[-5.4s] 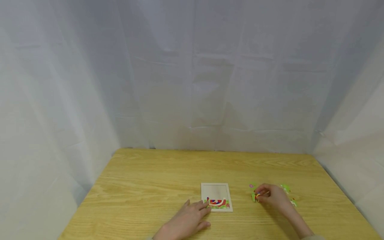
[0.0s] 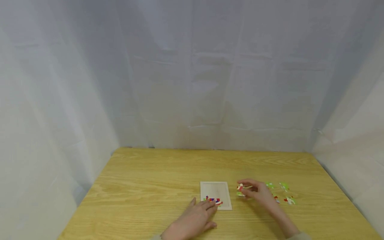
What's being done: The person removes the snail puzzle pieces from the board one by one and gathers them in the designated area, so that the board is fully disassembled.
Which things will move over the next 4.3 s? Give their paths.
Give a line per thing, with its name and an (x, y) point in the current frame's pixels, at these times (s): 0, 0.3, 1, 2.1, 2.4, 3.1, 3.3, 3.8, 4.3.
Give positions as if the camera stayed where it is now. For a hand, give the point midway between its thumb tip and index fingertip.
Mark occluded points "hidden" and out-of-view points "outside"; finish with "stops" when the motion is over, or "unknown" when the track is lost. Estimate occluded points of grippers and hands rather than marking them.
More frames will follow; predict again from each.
red, white and green corner puzzle piece: (241, 190) (246, 191) (266, 194) (295, 212) (296, 213) (296, 213) (296, 214) (296, 214) hidden
right hand: (233, 184) (238, 184) (258, 186) (284, 204) (285, 206) (285, 204) (283, 199) (269, 191) (253, 187)

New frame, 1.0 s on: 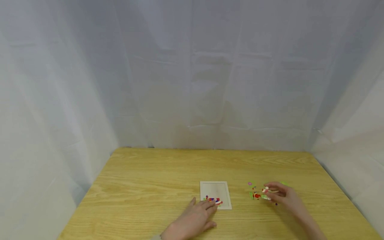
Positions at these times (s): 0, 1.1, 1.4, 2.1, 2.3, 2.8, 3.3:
red, white and green corner puzzle piece: (266, 193) (295, 211) (296, 212) (296, 212) (296, 213) (296, 213) hidden
right hand: (258, 186) (284, 204) (285, 206) (285, 203) (283, 198) (269, 191) (253, 186)

